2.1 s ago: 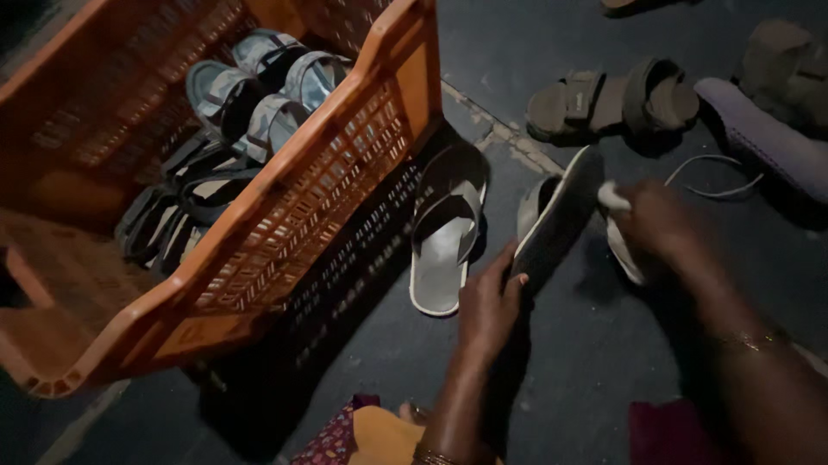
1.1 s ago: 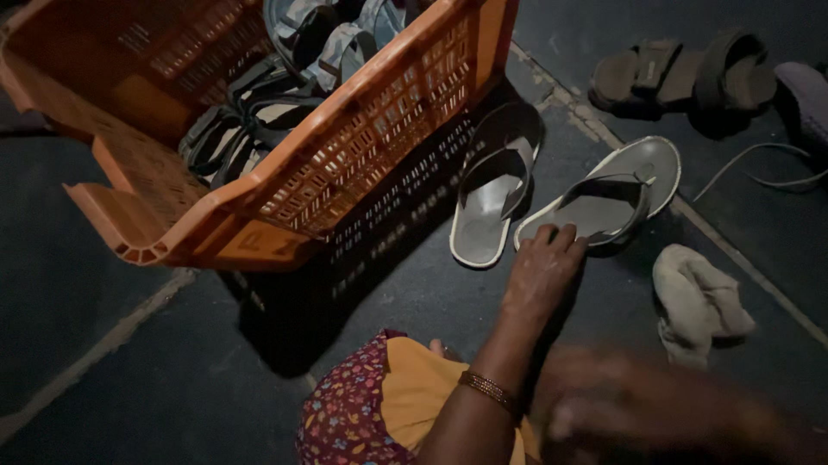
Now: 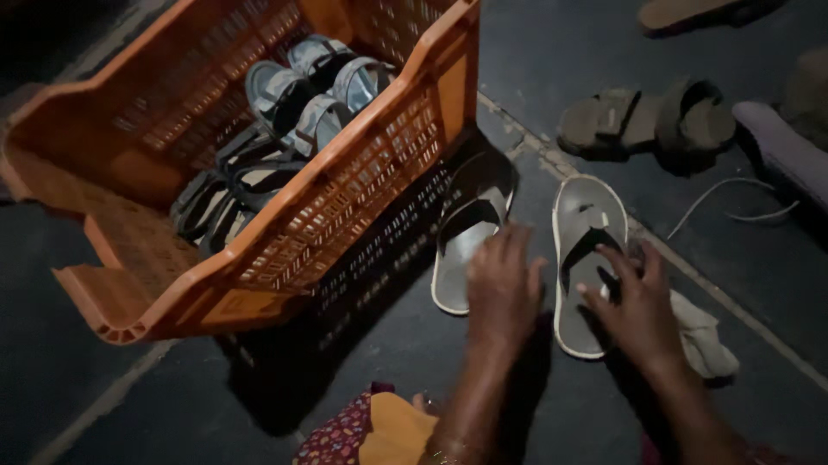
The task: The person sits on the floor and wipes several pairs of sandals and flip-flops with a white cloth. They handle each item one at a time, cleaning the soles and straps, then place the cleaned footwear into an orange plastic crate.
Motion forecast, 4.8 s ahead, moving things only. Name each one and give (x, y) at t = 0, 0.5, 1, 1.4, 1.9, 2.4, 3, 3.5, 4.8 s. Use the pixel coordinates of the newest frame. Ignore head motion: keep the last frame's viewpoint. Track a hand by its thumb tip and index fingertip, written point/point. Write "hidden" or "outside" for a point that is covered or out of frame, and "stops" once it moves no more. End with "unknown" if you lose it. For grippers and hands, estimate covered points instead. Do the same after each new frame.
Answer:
grey flip-flop with white rim: (589, 262) (597, 268) (603, 268) (500, 219) (312, 129) (248, 174) (264, 181) (258, 155) (258, 155)
grey flip-flop with white rim: (470, 232) (470, 232) (470, 232) (470, 232) (470, 232) (470, 232) (470, 232) (470, 232) (504, 191)
white cloth: (701, 338) (701, 338) (701, 338) (701, 338) (701, 338) hidden hidden hidden (646, 269)
orange plastic crate: (259, 161) (273, 140) (269, 154) (266, 163) (269, 153) (278, 148) (272, 141) (282, 146) (283, 149)
left hand: (544, 262)/(527, 226) (358, 205)/(319, 161) (318, 227)/(309, 197) (302, 223)/(299, 210) (212, 207)/(189, 172) (241, 207)/(225, 186) (280, 230)/(272, 206) (288, 219)/(284, 194) (530, 252)/(527, 205)
right hand: (582, 291)/(603, 247) (563, 311)/(597, 274) (632, 262)/(624, 251) unknown

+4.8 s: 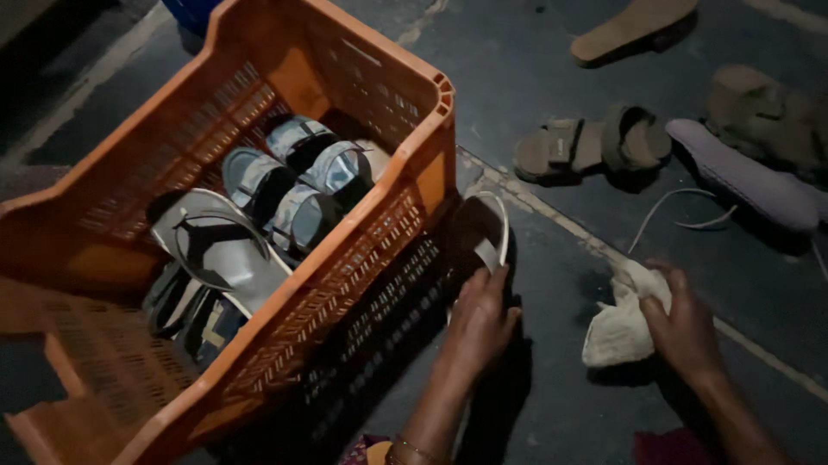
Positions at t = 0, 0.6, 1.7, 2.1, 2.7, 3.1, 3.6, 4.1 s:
grey flip-flop with white rim: (479, 252) (524, 304) (536, 297) (526, 290) (530, 289) (530, 286) (529, 273) (529, 273)
white cloth: (626, 318) (590, 292) (568, 293) (588, 279) (547, 286) (540, 294) (519, 326) (519, 349)
left hand: (514, 313)/(504, 266) (505, 294)/(494, 269) (521, 309)/(504, 264) (496, 314)/(472, 272) (514, 330)/(501, 306) (509, 323)/(502, 300) (492, 312)/(496, 291) (498, 310)/(494, 296)
right hand: (644, 294)/(648, 267) (616, 289)/(627, 262) (577, 318)/(560, 285) (601, 285)/(604, 252) (554, 311)/(571, 267) (551, 327)/(542, 294) (528, 366)/(513, 325) (530, 385)/(506, 363)

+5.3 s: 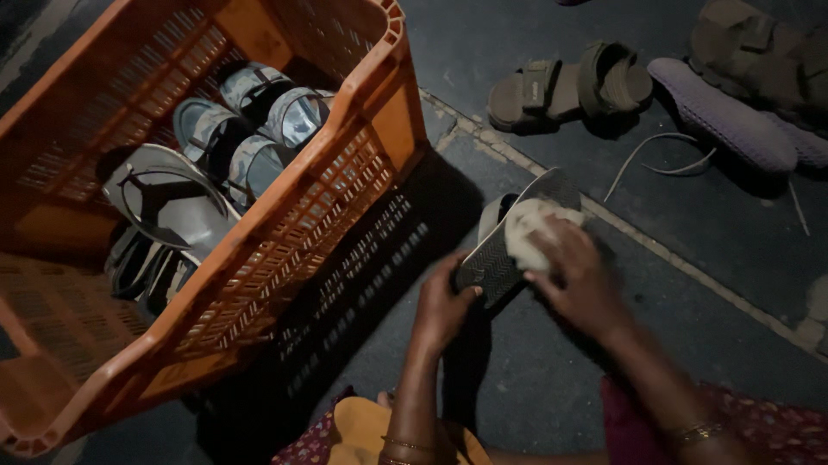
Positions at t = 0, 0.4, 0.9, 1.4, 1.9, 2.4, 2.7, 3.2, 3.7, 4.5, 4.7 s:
white cloth: (536, 231) (540, 218) (590, 199) (529, 229) (556, 202) (522, 249) (604, 199) (585, 200) (570, 201) (562, 215) (539, 214)
left hand: (481, 288)/(472, 248) (481, 287)/(471, 247) (461, 286)/(455, 240) (448, 276)/(448, 234) (469, 280)/(460, 248) (469, 277)/(459, 248) (466, 278)/(457, 248) (466, 277)/(459, 246) (461, 276)/(469, 241) (460, 274)/(470, 247) (454, 277)/(463, 244)
right hand: (531, 277)/(528, 233) (551, 256)/(532, 223) (592, 232)/(581, 195) (542, 259)/(519, 241) (567, 238)/(546, 211) (545, 269)/(519, 253) (610, 231)/(595, 196) (596, 228)/(573, 199) (596, 230)/(564, 203) (591, 237)/(563, 208) (521, 260)/(491, 242)

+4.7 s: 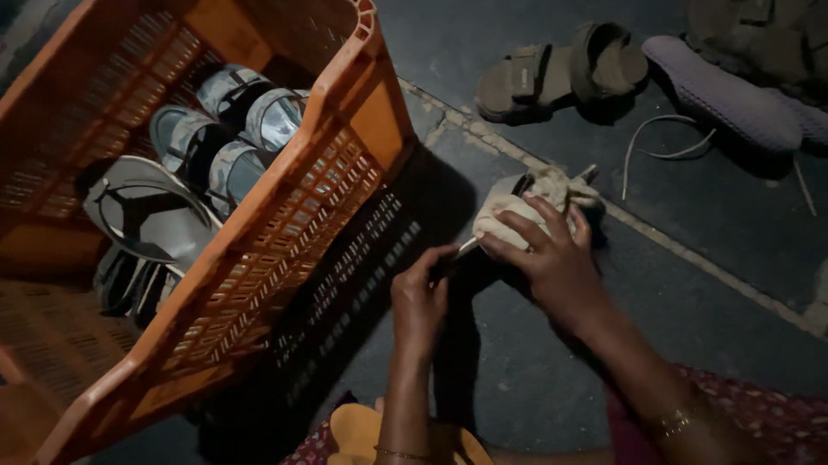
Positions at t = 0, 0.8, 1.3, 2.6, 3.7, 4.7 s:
grey flip-flop with white rim: (512, 222) (509, 224) (520, 226) (521, 211) (524, 234) (525, 236)
white cloth: (533, 209) (575, 189) (619, 199) (614, 210) (499, 251) (487, 257)
left hand: (448, 278)/(456, 244) (449, 276)/(457, 245) (445, 274)/(452, 251) (450, 282)/(467, 240) (452, 286)/(450, 273) (448, 280)/(447, 270)
right hand: (516, 257)/(484, 241) (591, 216)/(553, 189) (636, 198)/(625, 160) (632, 209)/(626, 164) (507, 277)/(495, 243) (501, 291)/(488, 255)

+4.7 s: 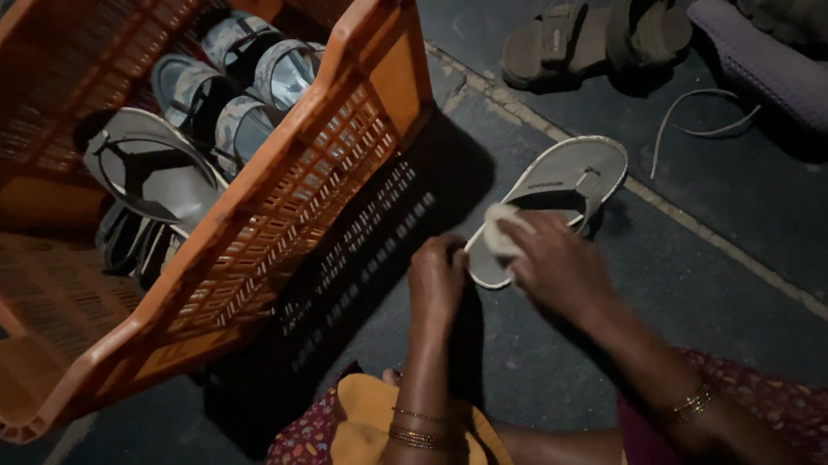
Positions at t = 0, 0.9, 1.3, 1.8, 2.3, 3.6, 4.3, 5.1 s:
white cloth: (506, 230) (504, 288) (527, 251) (517, 285) (544, 229) (591, 213) (576, 280) (561, 202)
left hand: (463, 251)/(462, 242) (462, 256)/(461, 242) (463, 253)/(465, 239) (465, 254)/(466, 240) (481, 263)/(477, 240) (487, 266)/(483, 239) (500, 264)/(488, 214) (504, 264)/(516, 221)
right hand: (519, 265)/(507, 227) (514, 300)/(498, 284) (544, 278)/(520, 250) (534, 311)/(510, 296) (546, 253)/(545, 212) (591, 221)/(586, 192) (569, 245)/(572, 229) (561, 230)/(561, 186)

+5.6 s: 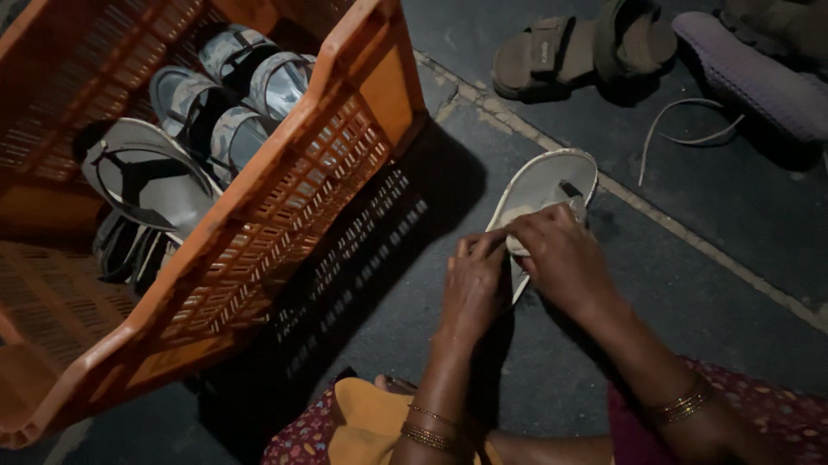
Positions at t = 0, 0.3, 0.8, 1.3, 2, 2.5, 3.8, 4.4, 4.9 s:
grey flip-flop with white rim: (536, 223) (537, 226) (539, 224) (537, 227) (541, 230) (545, 216) (501, 155) (184, 147) (76, 261)
white cloth: (520, 235) (548, 219) (506, 238) (627, 231) (556, 190) (592, 159) (547, 271) stops
left hand: (502, 271)/(510, 238) (501, 273)/(491, 239) (492, 264)/(488, 227) (495, 265)/(506, 225) (508, 268)/(513, 233) (527, 305)/(511, 230) (518, 252)/(443, 190) (277, 265)/(134, 225) outside
right hand: (520, 256)/(510, 228) (550, 246)/(547, 212) (512, 267)/(493, 233) (636, 242)/(620, 224) (526, 226)/(508, 208) (599, 187)/(579, 152) (522, 231)/(531, 227) (284, 149)/(319, 162) (72, 247)/(117, 241)

